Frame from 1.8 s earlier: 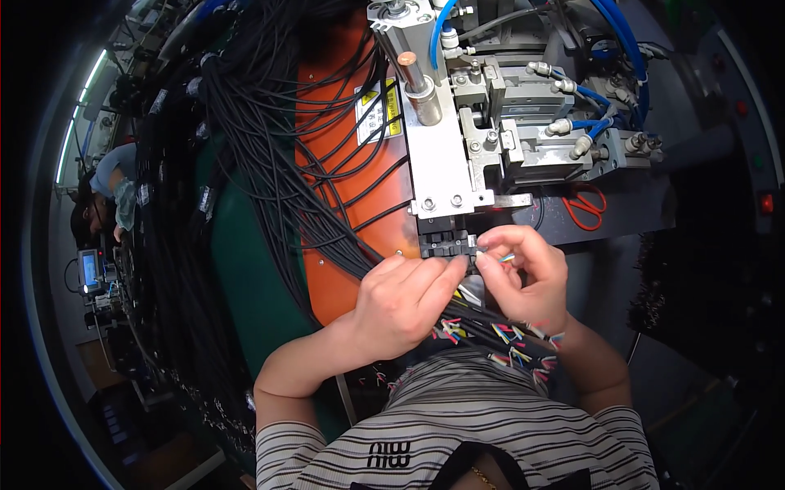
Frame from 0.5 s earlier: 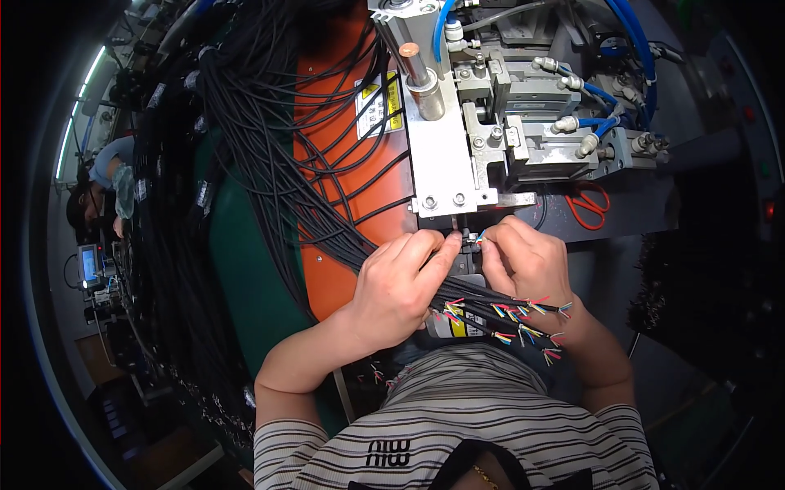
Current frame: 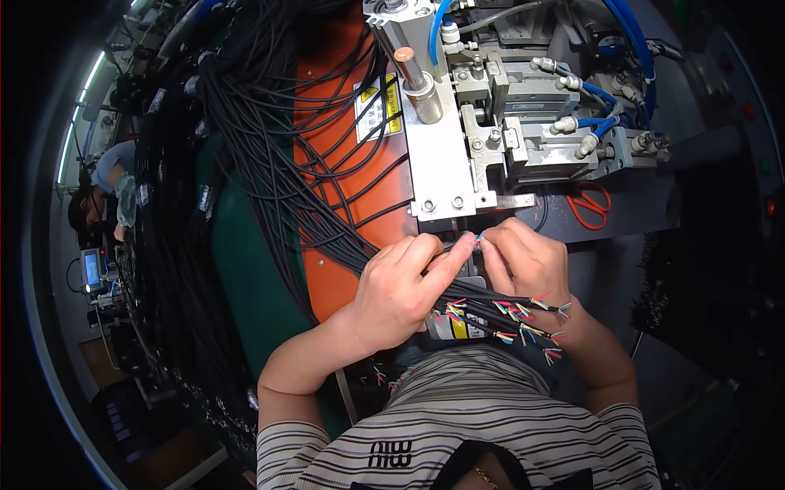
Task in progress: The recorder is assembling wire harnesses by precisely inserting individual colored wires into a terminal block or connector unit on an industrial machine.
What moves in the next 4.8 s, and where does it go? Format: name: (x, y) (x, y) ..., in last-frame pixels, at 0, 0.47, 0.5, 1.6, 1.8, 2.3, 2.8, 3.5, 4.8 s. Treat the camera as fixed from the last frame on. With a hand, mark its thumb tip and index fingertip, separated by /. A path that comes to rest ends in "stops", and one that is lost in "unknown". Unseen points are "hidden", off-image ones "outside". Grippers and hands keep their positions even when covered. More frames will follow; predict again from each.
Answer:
bundle of black cables with colored wire ends: (469, 303) (474, 305) (474, 304) (474, 304) (474, 298) (440, 301) (448, 320) (437, 300) (477, 299)
left hand: (445, 296)/(462, 241) (449, 283)/(474, 240) (449, 282)/(473, 240) (445, 276)/(467, 241) (440, 277)/(464, 239) (427, 287)/(432, 253) (435, 303)/(440, 261) (443, 313)/(454, 267) (447, 284)/(465, 239)
right hand: (486, 241)/(489, 240) (488, 242)/(489, 236) (487, 242)/(488, 236) (487, 238)/(487, 232) (489, 234)/(490, 230) (479, 257)/(486, 243) (475, 278)/(464, 263) (481, 267)/(471, 252) (486, 247)/(489, 244)

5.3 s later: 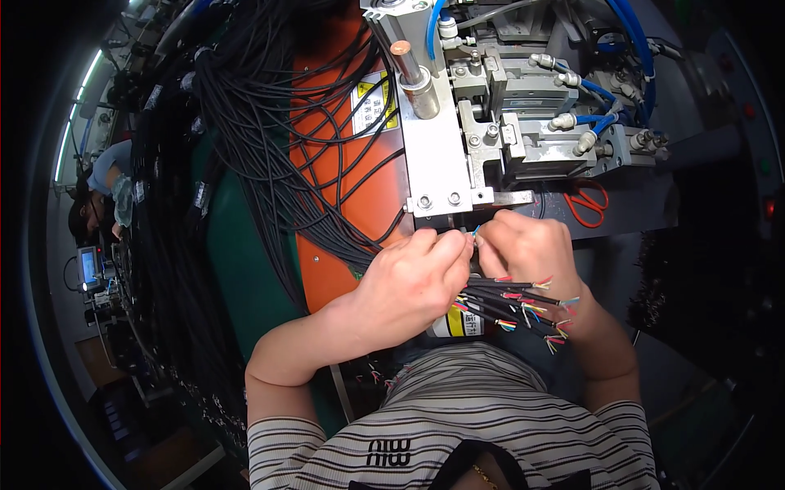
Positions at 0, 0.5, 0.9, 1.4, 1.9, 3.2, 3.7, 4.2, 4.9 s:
bundle of black cables with colored wire ends: (481, 298) (476, 296) (438, 278) (442, 307) (459, 312) (455, 298) (469, 301) (474, 295) (435, 270)
left hand: (445, 277)/(471, 238) (438, 277)/(466, 236) (402, 266)/(419, 237) (426, 300)/(434, 260) (447, 290)/(454, 259) (439, 287)/(453, 240) (436, 282)/(464, 243) (440, 278)/(462, 236) (406, 264)/(417, 236)
right hand: (486, 243)/(489, 239) (481, 232)/(484, 226) (488, 248)/(486, 229) (470, 267)/(458, 251) (492, 251)/(479, 236) (485, 245)/(489, 242) (483, 242)/(485, 236) (482, 240)/(483, 232) (475, 276)/(461, 248)

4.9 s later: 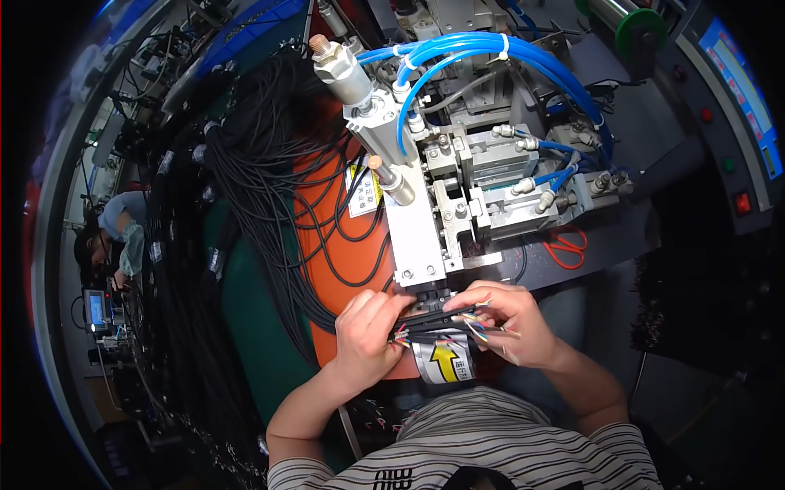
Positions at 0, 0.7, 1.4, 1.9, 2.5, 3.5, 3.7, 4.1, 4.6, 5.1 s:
bundle of black cables with colored wire ends: (427, 323) (437, 343) (435, 340) (425, 328) (455, 349) (457, 337) (426, 333) (426, 324) (435, 334) (416, 328)
left hand: (403, 320)/(410, 295) (436, 330)/(432, 302) (444, 338)/(438, 307) (426, 337)/(446, 312) (437, 332)/(443, 295) (424, 330)/(445, 294) (400, 323)/(415, 298) (417, 330)/(420, 302) (426, 333)/(434, 304) (437, 345)/(435, 341)
right hand: (462, 325)/(447, 302) (466, 307)/(448, 296) (465, 290)/(443, 296) (463, 303)/(446, 297) (472, 294)/(474, 293) (466, 288)/(469, 285) (464, 289)/(470, 289) (456, 323)/(444, 306) (459, 314)/(448, 299) (451, 332)/(438, 320)

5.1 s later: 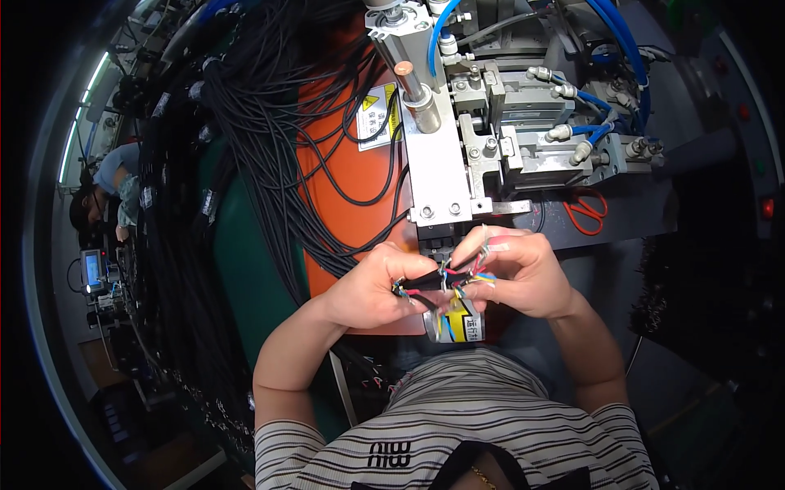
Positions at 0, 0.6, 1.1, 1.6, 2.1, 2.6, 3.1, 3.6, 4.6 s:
bundle of black cables with colored wire ends: (427, 282) (428, 273) (432, 271) (440, 269) (469, 289) (474, 299) (474, 298) (473, 293) (439, 302)
left hand: (450, 303)/(447, 299) (446, 286)/(455, 266) (450, 279)/(437, 274) (448, 292)/(454, 274) (443, 290)/(463, 247) (444, 286)/(471, 249) (444, 286)/(469, 246) (445, 284)/(468, 243) (419, 311)/(443, 262)
right hand: (466, 290)/(453, 275) (473, 272)/(468, 255) (483, 256)/(459, 251) (477, 260)/(466, 251) (485, 257)/(489, 254) (485, 250)/(486, 247) (484, 254)/(486, 248) (483, 243)/(487, 240) (478, 262)/(468, 247)

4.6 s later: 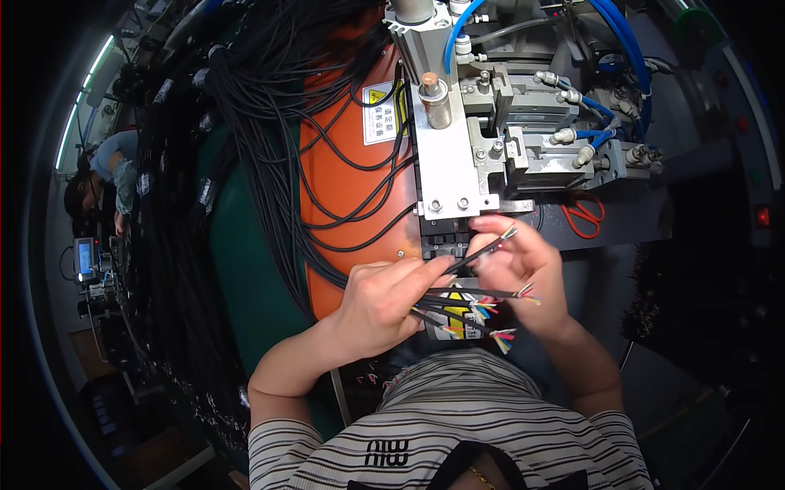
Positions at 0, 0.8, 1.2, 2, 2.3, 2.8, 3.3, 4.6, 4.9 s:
bundle of black cables with colored wire ends: (439, 299) (459, 292) (450, 301) (458, 289) (470, 294) (470, 287) (435, 272) (458, 289) (454, 287)
left hand: (418, 307)/(445, 258) (451, 272)/(457, 246) (453, 284)/(464, 260) (435, 290)/(463, 246) (442, 287)/(470, 245) (440, 278)/(468, 241) (405, 268)/(426, 242) (442, 278)/(461, 242) (440, 276)/(458, 243)
right hand: (480, 259)/(471, 244) (489, 252)/(477, 243) (490, 254)/(479, 253) (484, 253)/(487, 248) (486, 253)/(485, 244) (486, 239)/(490, 238) (471, 276)/(465, 249) (475, 258)/(472, 239) (487, 264)/(477, 244)

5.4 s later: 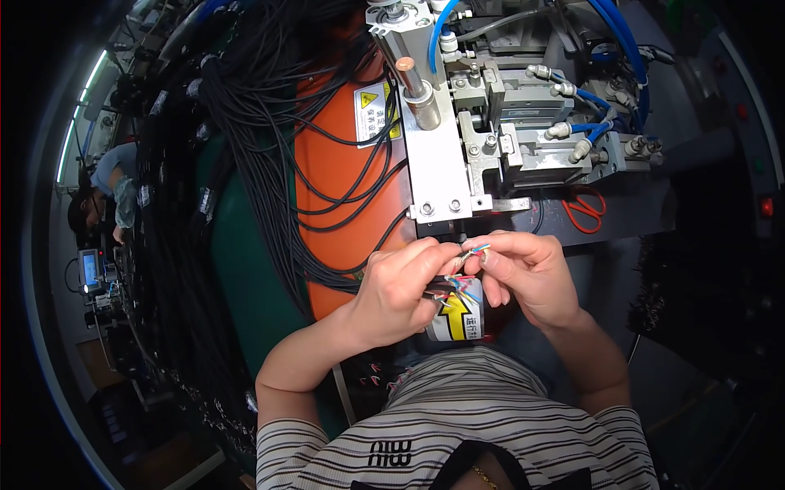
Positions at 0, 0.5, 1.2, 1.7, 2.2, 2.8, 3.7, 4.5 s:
bundle of black cables with colored wire ends: (439, 284) (456, 295) (455, 289) (461, 287) (418, 280) (437, 276) (453, 293) (458, 292)
left hand: (441, 276)/(455, 249) (432, 282)/(457, 250) (432, 283)/(463, 244) (443, 279)/(470, 242) (402, 273)/(423, 245) (426, 285)/(437, 260) (446, 281)/(463, 257) (452, 293)/(461, 259)
right hand: (484, 254)/(465, 246) (482, 252)/(485, 248) (483, 248)/(484, 245) (482, 246)/(483, 238) (486, 240)/(489, 236) (468, 275)/(456, 254) (480, 259)/(471, 247) (488, 252)/(490, 248)

